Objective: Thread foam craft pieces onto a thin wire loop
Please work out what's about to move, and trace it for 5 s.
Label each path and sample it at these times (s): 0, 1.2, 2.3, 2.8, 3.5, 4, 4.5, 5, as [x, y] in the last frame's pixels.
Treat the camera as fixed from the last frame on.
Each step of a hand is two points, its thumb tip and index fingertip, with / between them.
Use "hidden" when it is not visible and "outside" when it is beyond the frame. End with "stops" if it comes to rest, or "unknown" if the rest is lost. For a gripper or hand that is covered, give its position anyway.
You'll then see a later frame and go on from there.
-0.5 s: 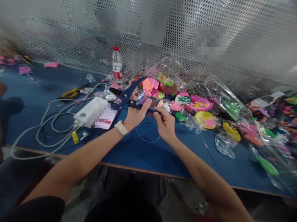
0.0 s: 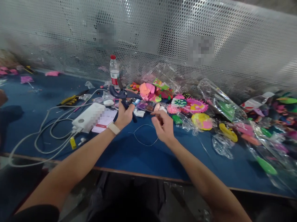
dark blue pliers: [122, 97] [155, 108] [150, 104] [151, 112] [149, 114] [151, 115] [157, 83] [150, 92]
short thin wire piece: hidden hidden hidden [161, 108] [159, 108] [161, 108] [173, 101] [171, 102]
left hand: [134, 104]/[135, 101] [153, 115]/[151, 109] [150, 107]/[145, 117] [151, 107]/[150, 121] [148, 105]/[152, 124] [151, 107]/[149, 122] [160, 88]/[153, 93] [158, 94]/[161, 93]
right hand: [153, 116]/[150, 115] [160, 112]/[155, 114] [162, 110]/[168, 96] [162, 109]/[161, 104] [161, 111]/[157, 109] [164, 110]/[160, 107] [176, 104]/[173, 101] [174, 104]/[170, 102]

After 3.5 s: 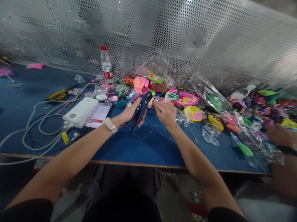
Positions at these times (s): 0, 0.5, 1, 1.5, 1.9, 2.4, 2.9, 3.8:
dark blue pliers: [143, 107] [144, 108] [149, 77] [143, 86] [139, 92] stops
short thin wire piece: [152, 102] [155, 101] [166, 95] [164, 95] [153, 101] [149, 108] [147, 108] [140, 123]
left hand: [141, 98]/[146, 117] [144, 100]/[143, 115] [153, 82]/[146, 87] [152, 88]/[154, 87] [153, 99]/[152, 105] [146, 109]/[140, 114] [148, 107]/[142, 114] [148, 109]/[143, 116]
right hand: [154, 104]/[150, 103] [157, 103]/[153, 100] [168, 97]/[166, 94] [166, 97]/[163, 95] [152, 104]/[149, 109] [159, 105]/[152, 105] [149, 110]/[145, 111] [155, 109]/[151, 110]

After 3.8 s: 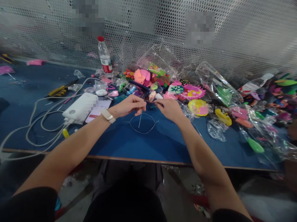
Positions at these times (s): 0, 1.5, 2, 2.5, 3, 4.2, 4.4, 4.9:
thin wire loop: [142, 123] [144, 108] [143, 111] [144, 115] [144, 118] [147, 112] stops
left hand: [149, 104]/[143, 111] [142, 100]/[140, 105] [139, 100]/[137, 108] [144, 108]/[143, 109] [144, 107]/[144, 109] [142, 101]/[140, 106] [142, 103]/[141, 104] [144, 104]/[141, 104]
right hand: [156, 103]/[153, 104] [156, 98]/[156, 100] [153, 101]/[153, 102] [145, 105]/[142, 103] [147, 103]/[146, 104] [153, 97]/[154, 100] stops

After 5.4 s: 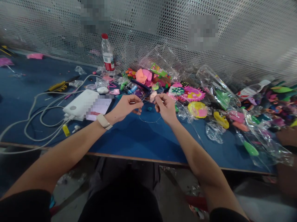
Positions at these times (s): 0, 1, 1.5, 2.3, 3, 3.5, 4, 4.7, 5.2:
thin wire loop: [149, 114] [148, 117] [148, 118] [148, 120] [148, 120] [148, 120] [147, 119] [145, 115] [145, 116]
left hand: [145, 105]/[142, 105] [147, 105]/[144, 106] [148, 105]/[145, 108] [149, 108]/[145, 110] [147, 111]/[145, 112] [147, 109]/[144, 112] [145, 108]/[143, 110] stops
right hand: [155, 95]/[155, 100] [151, 98]/[151, 101] [148, 100]/[149, 104] [148, 101]/[148, 106] [146, 103]/[146, 107] [145, 104]/[146, 108] [148, 105]/[148, 102] [148, 104]/[145, 104] [146, 105]/[146, 109]

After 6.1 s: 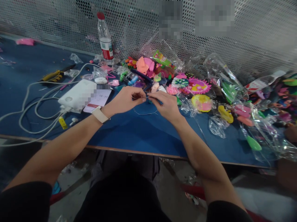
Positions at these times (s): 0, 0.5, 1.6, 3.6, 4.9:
thin wire loop: [146, 107] [147, 107] [148, 109] [142, 109] [152, 110]
left hand: [147, 100]/[145, 101] [147, 99]/[147, 98] [148, 98]/[147, 99] [186, 120]/[187, 119] [255, 204]/[237, 192]
right hand: [149, 98]/[145, 97] [149, 98]/[145, 98] [149, 97]/[147, 98] [148, 99]/[150, 99] [148, 101]/[150, 99]

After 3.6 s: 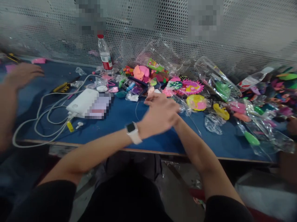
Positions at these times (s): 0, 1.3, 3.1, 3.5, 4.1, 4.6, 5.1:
thin wire loop: [139, 111] [148, 112] [146, 116] stops
left hand: [178, 118]/[178, 117] [247, 193]/[232, 184] unknown
right hand: [144, 102]/[147, 102] [144, 103]/[146, 102] [140, 106]/[141, 106] [140, 106]/[141, 106] [140, 106]/[142, 106] [142, 105]/[144, 104] [143, 106]/[145, 105]

